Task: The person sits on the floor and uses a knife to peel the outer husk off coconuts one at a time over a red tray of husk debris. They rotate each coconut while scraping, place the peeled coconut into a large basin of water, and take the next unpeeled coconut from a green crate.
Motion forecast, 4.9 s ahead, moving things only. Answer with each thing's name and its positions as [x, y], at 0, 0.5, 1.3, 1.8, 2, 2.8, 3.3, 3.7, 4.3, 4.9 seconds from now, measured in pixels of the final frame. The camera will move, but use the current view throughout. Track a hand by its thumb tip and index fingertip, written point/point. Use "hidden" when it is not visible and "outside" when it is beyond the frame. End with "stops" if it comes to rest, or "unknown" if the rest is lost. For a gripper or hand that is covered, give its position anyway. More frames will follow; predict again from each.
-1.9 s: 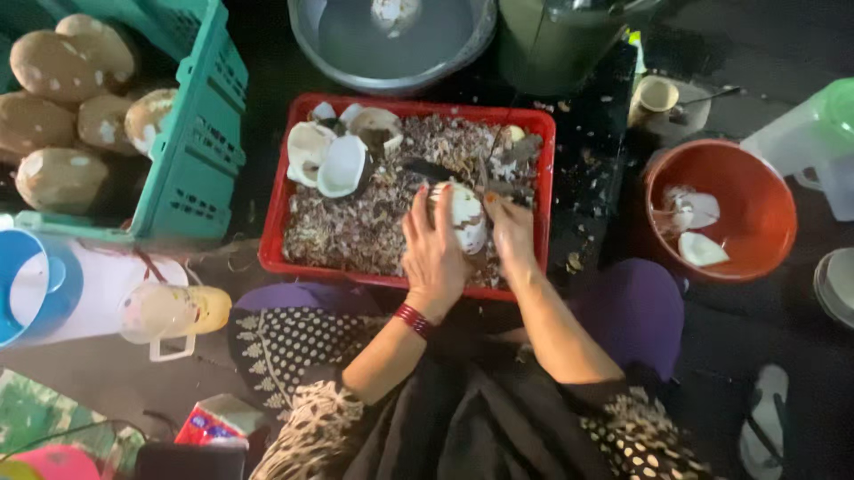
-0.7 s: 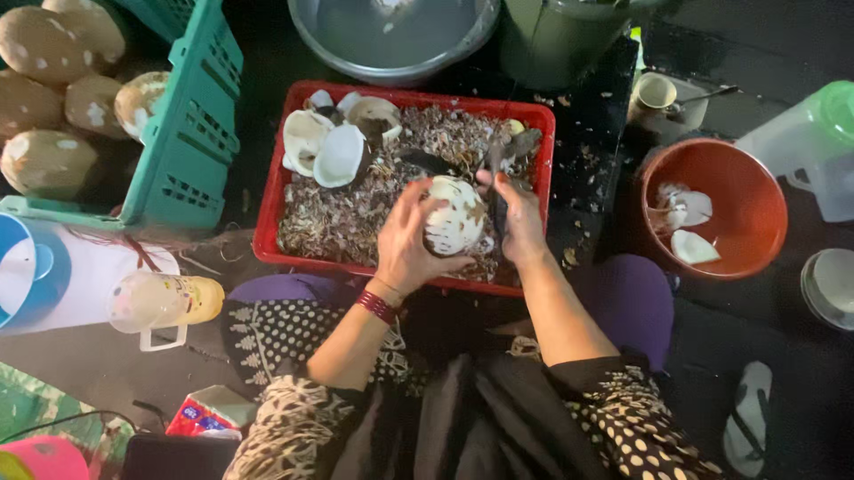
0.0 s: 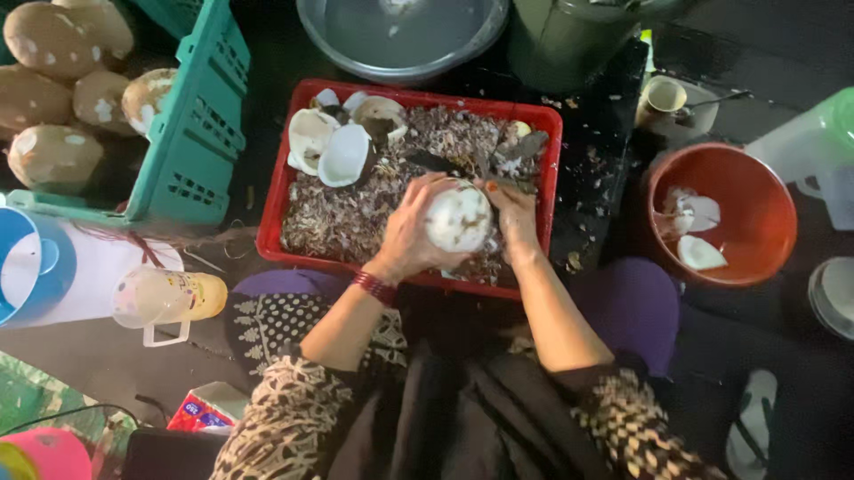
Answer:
peeled coconut: [458, 219] [464, 219] [468, 224] [462, 220] [463, 216] [455, 206] [458, 212] [450, 202] [463, 212] [462, 217]
small peeling knife: [486, 173] [494, 175] [479, 181] [469, 185] [467, 174] [423, 205] [483, 174] [434, 204] [471, 171] [476, 178]
left hand: [462, 252]/[449, 178] [459, 254]/[457, 185] [479, 251]/[458, 194] [473, 252]/[455, 189] [474, 245]/[457, 191] [469, 228]/[447, 170] [474, 252]/[453, 181] [474, 237]/[442, 169] [470, 251]/[449, 181] [473, 244]/[457, 175]
right hand: [488, 190]/[477, 187] [486, 188]/[480, 193] [470, 201]/[456, 201] [466, 177]/[464, 172] [476, 196]/[470, 209] [454, 215]/[456, 202] [476, 199]/[467, 199] [478, 212]/[477, 205] [469, 181]/[458, 183] [477, 191]/[468, 202]

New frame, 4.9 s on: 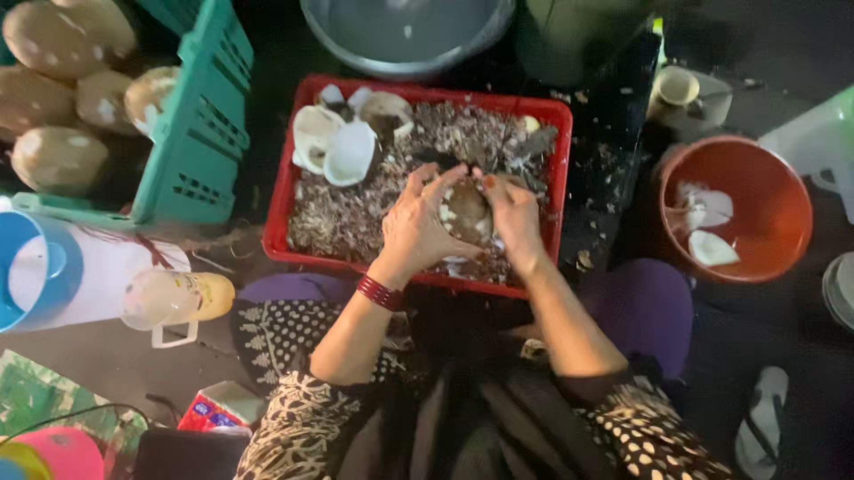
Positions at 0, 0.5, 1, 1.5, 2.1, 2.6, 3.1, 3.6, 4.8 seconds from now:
peeled coconut: [466, 213] [459, 200] [458, 200] [457, 203] [470, 217] [468, 211] [466, 217] [468, 210] [460, 196]
small peeling knife: [479, 173] [459, 198] hidden hidden [480, 168] [483, 165] [482, 167] [479, 165] [427, 205]
left hand: [476, 240]/[461, 171] [472, 236]/[450, 165] [475, 234]/[454, 155] [477, 231]/[459, 167] [475, 256]/[470, 179] [475, 246]/[465, 176] [469, 258]/[474, 188] [475, 246]/[464, 179] [479, 230]/[455, 167]
right hand: [481, 186]/[471, 197] [476, 207]/[474, 195] [472, 205]/[472, 199] [464, 203]/[462, 188] [493, 173]/[477, 178] [478, 176]/[467, 187] [500, 170]/[485, 171] [478, 174]/[468, 186] [448, 205]/[451, 192]

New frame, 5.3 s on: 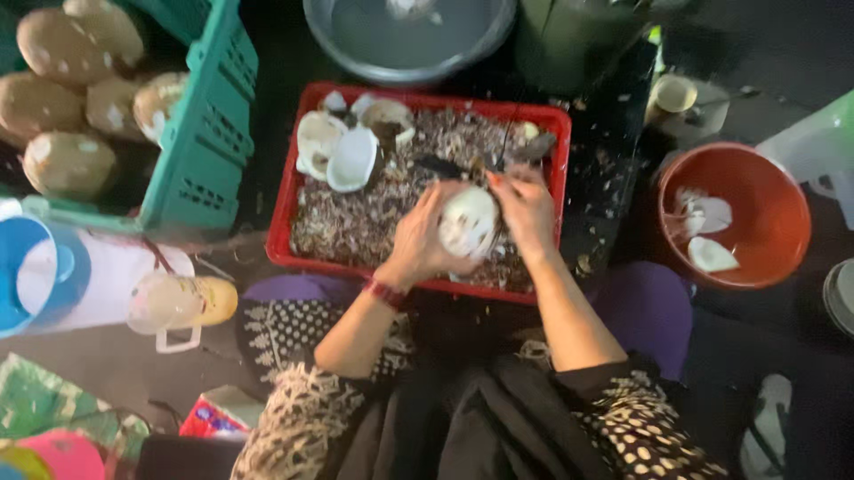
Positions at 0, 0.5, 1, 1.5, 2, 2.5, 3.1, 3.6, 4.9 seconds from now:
small peeling knife: [486, 171] [486, 175] [485, 180] [485, 184] [488, 181] [491, 177] [503, 165] [472, 172] [498, 168]
left hand: [478, 252]/[457, 185] [475, 242]/[454, 168] [480, 238]/[470, 174] [475, 258]/[466, 183] [477, 248]/[457, 179] [474, 259]/[461, 187] [474, 230]/[432, 187] [472, 258]/[456, 188] [476, 253]/[444, 176]
right hand: [486, 186]/[488, 186] [468, 217]/[463, 210] [476, 198]/[473, 197] [482, 193]/[471, 198] [477, 175]/[483, 143] [487, 181]/[475, 189] [510, 184]/[497, 182] [467, 190]/[462, 192] [494, 188]/[483, 182]

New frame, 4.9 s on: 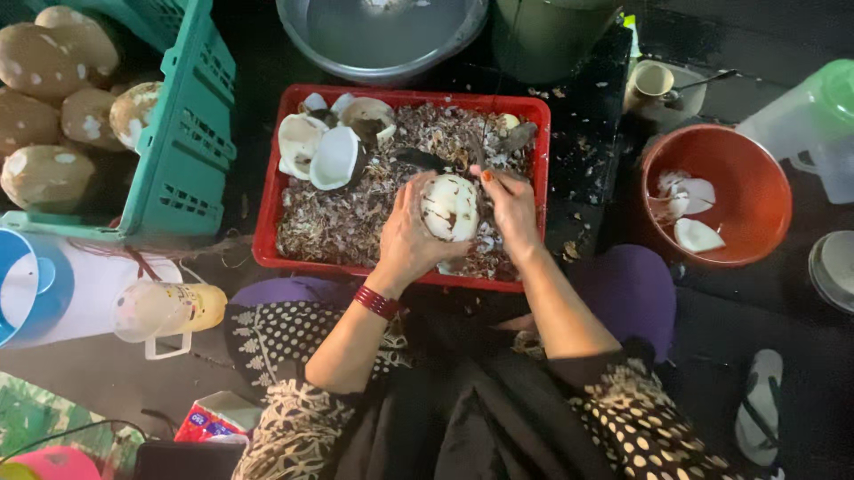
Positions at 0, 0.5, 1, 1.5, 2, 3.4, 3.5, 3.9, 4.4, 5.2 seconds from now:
peeled coconut: [450, 208] [444, 214] [425, 215] [382, 199] [391, 193] [386, 179] [388, 180] [385, 179] [372, 182] [372, 170]
small peeling knife: [482, 160] [501, 177] [473, 163] [514, 163] [492, 197] hidden hidden hidden hidden hidden
large dark-bladed knife: [431, 160] [431, 160] [431, 160] [431, 160] [431, 160] [418, 146] [411, 131] [420, 117] [383, 169] [467, 109]
left hand: [464, 246]/[429, 171] [462, 256]/[410, 183] [399, 230]/[418, 188] [327, 200]/[369, 174] [335, 189]/[385, 168] [345, 181]/[372, 162] [348, 183]/[375, 163] [348, 181]/[372, 163] [325, 189]/[361, 156] [320, 156]/[374, 147]
right hand: [479, 181]/[468, 175] [501, 176]/[481, 176] [471, 183]/[451, 177] [510, 186]/[508, 182] [477, 203]/[489, 195] [473, 211]/[472, 190] [458, 207]/[455, 189] [458, 213]/[463, 190] [432, 226]/[429, 211] [489, 193]/[479, 185]

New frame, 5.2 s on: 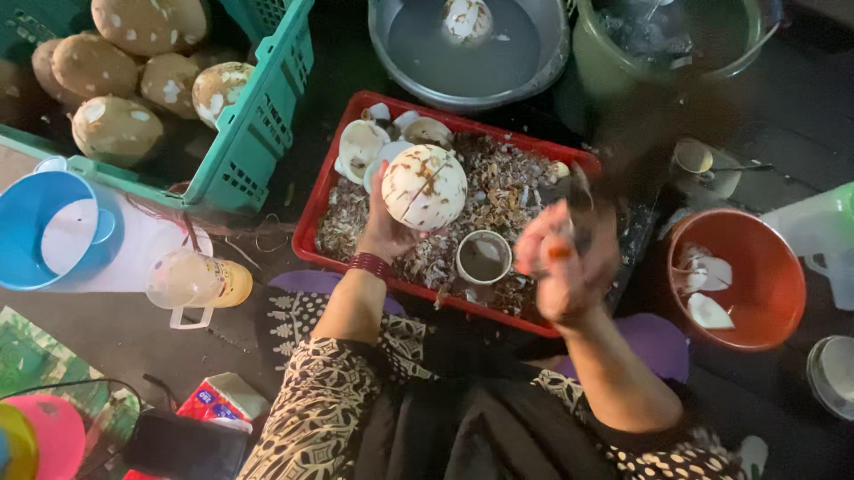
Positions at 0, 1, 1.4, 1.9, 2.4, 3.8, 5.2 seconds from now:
peeled coconut: [424, 188] [398, 161] [397, 93] outside [440, 107] [489, 205] [484, 157]
large dark-bladed knife: [594, 173] [496, 89] [507, 171] [532, 154] [500, 139] [504, 167] [504, 167]
left hand: [379, 165]/[430, 167] [351, 166]/[401, 143] [359, 91]/[391, 76] [473, 37]/outside [382, 98]/[437, 85] [463, 186]/[486, 175] [483, 160]/[468, 129]
right hand: [557, 241]/[545, 231] [505, 143]/[500, 162] [506, 214]/[506, 213] [526, 200]/[530, 209] [512, 204]/[498, 193] [491, 260]/[507, 162] [505, 187]/[503, 96]

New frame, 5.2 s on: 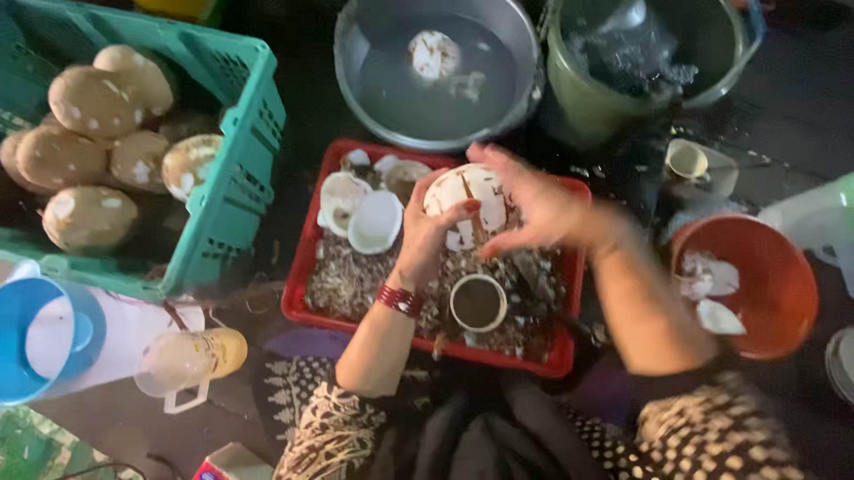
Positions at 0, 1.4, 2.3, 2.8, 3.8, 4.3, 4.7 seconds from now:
peeled coconut: [468, 207] [492, 284] [530, 272] [509, 272] [473, 108] [480, 121] [463, 192]
white coconut half: hidden hidden hidden hidden [436, 124] [411, 120] [434, 195]
left hand: [468, 209]/[451, 174] [468, 300]/[465, 245] outside/[594, 457] outside/[496, 457] [434, 131]/[431, 120] [403, 132]/[383, 101] [433, 192]/[418, 166]
right hand: [493, 239]/[480, 148] [511, 296]/[507, 245] [551, 277]/[538, 259] [525, 273]/[513, 252] [471, 110]/[472, 90] [486, 117]/[501, 95] [461, 106]/[463, 107]

